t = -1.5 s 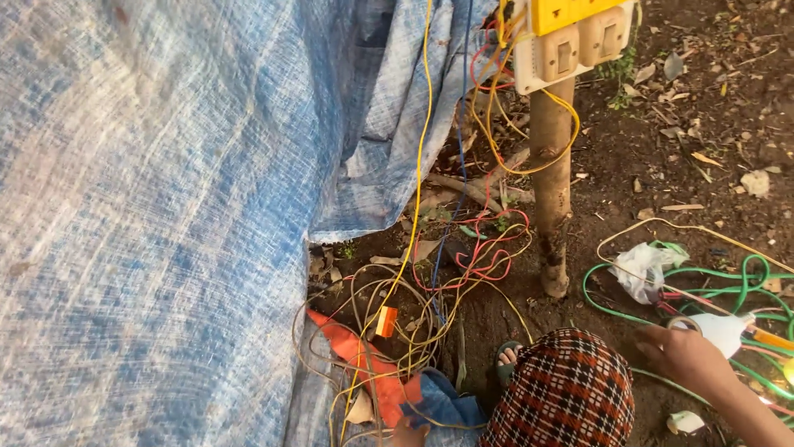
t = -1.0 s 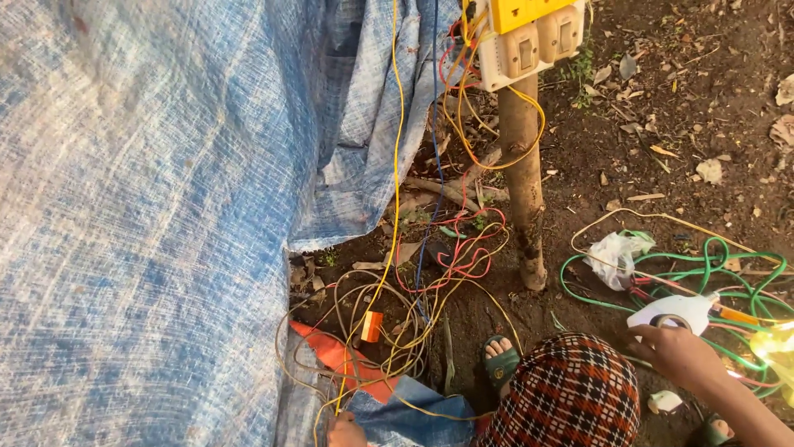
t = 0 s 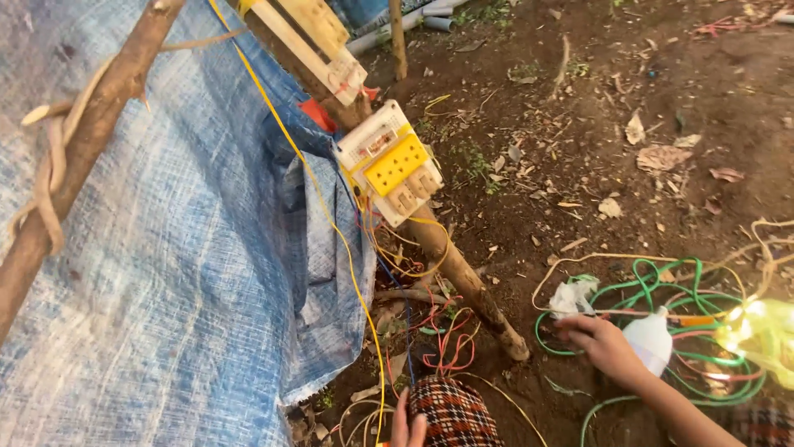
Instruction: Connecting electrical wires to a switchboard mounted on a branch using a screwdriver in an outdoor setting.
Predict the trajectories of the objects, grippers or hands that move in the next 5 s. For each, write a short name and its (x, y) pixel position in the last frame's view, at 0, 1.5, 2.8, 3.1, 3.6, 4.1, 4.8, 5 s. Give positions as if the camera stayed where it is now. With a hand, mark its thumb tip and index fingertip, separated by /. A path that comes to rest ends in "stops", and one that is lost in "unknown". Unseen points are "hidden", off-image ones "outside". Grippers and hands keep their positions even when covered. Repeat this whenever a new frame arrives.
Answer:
black-handled screwdriver: hidden hidden hidden hidden hidden (659, 330) (628, 341) (618, 339)
long pale yellow wire: (658, 258) (658, 258) (658, 258) (658, 258) (658, 258) (660, 251) (649, 226) (649, 226)
left hand: (435, 414)/(409, 389) (528, 288)/(510, 250) (526, 325)/(527, 330) (527, 332)/(528, 334) (526, 331)/(528, 337) (527, 339)/(528, 339) (524, 349)/(527, 346) (524, 353)/(528, 350)
right hand: (571, 335)/(555, 329) (562, 245)/(551, 229) (575, 331)/(588, 323) (555, 342)/(563, 322) (580, 331)/(575, 325) (600, 301)/(612, 313) (565, 330)/(573, 316) (566, 321)/(555, 304)

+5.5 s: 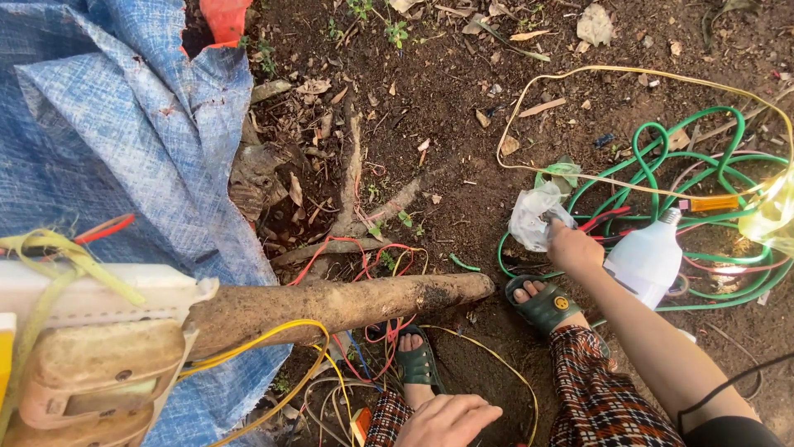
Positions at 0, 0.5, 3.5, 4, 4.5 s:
small white plastic bag: (537, 217) (540, 222) (536, 221) (494, 189) (495, 184)
right hand: (560, 244)/(554, 230) (544, 273)/(526, 241) (558, 245)/(559, 240) (498, 208)/(516, 210) (538, 200)/(547, 186)

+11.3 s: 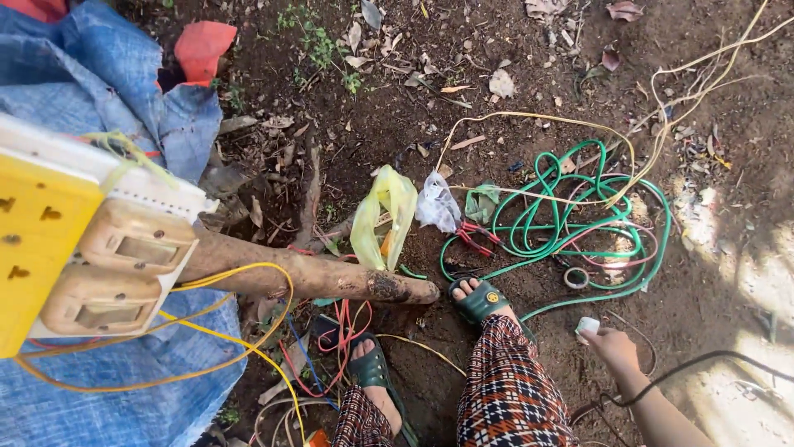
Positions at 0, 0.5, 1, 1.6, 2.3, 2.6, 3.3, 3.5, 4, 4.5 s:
white fuse cover: (587, 329) (568, 318) (472, 317) (392, 372) (439, 220) (387, 223) (381, 227) stops
red-handled pliers: (475, 237) (475, 237) (475, 237) (475, 237) (475, 237) (475, 237) (475, 237) (475, 237) (468, 231) (517, 225)
right hand: (578, 328)/(590, 334) (571, 326)/(570, 328) (484, 341)/(484, 329) (445, 402)/(439, 386) (439, 222)/(445, 215) (381, 226)/(390, 227) (438, 223)/(445, 215) (419, 254)/(406, 252) (467, 245)/(475, 228) (516, 243)/(530, 229)

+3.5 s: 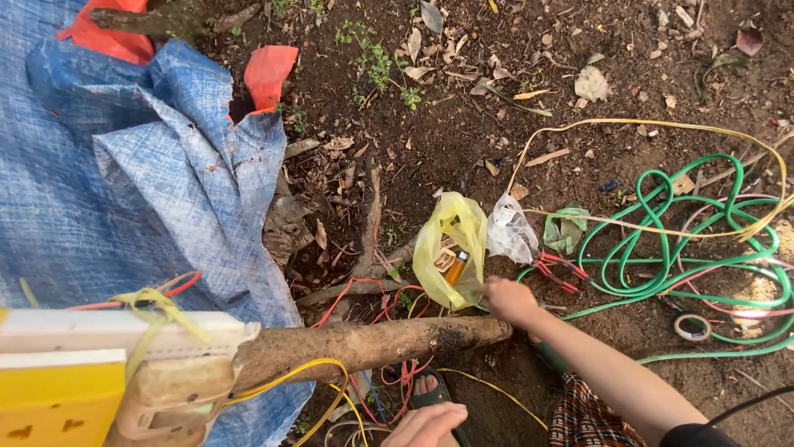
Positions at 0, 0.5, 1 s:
red-handled pliers: (557, 271) (546, 264) (609, 263)
right hand: (487, 293)/(472, 288) (544, 280)/(555, 260) (608, 284)/(626, 266)

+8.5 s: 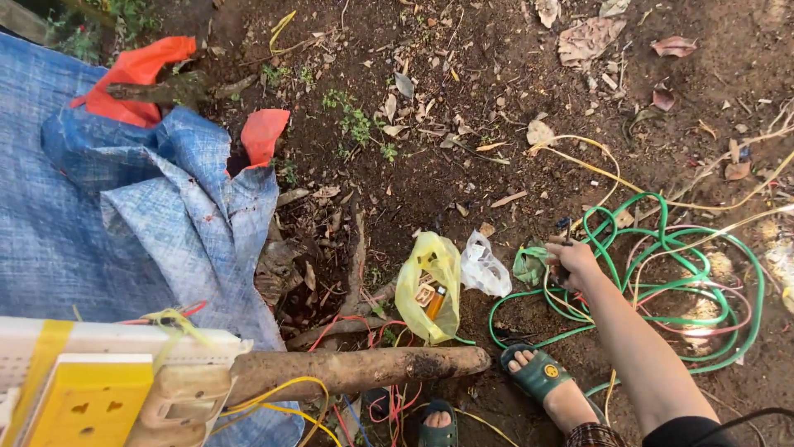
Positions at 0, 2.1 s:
long pale yellow wire: (658, 201) (655, 280)

